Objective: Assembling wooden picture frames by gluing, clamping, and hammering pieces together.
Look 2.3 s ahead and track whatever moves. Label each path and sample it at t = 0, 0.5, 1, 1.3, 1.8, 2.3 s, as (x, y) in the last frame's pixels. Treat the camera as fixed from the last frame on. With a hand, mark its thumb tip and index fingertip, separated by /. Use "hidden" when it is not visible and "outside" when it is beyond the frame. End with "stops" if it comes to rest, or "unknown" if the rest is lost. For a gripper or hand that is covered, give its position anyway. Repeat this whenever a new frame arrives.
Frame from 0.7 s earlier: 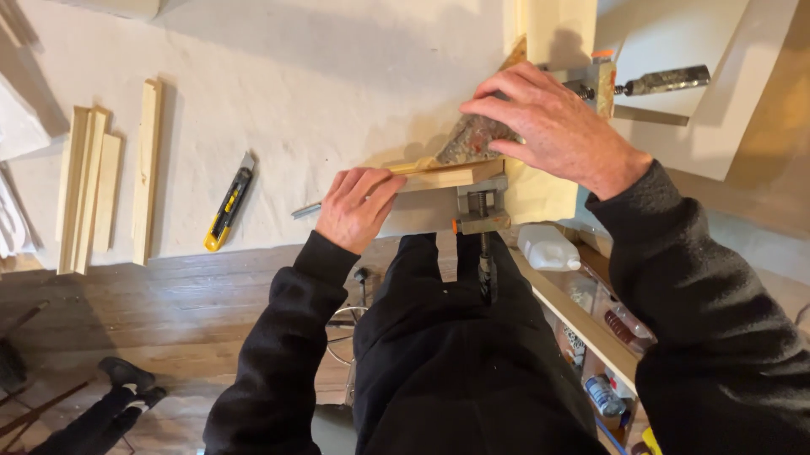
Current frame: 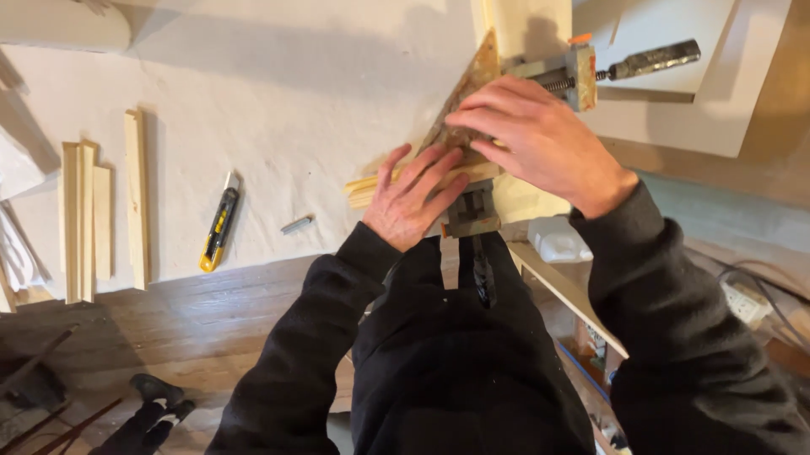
left hand: (440, 201)/(462, 177) (456, 191)/(458, 178) (459, 194)/(460, 182) stops
right hand: (477, 153)/(462, 119) (475, 286)/(495, 265) (489, 281)/(474, 278) (484, 288)/(488, 277) (491, 281)/(471, 279) (480, 292)/(483, 276)

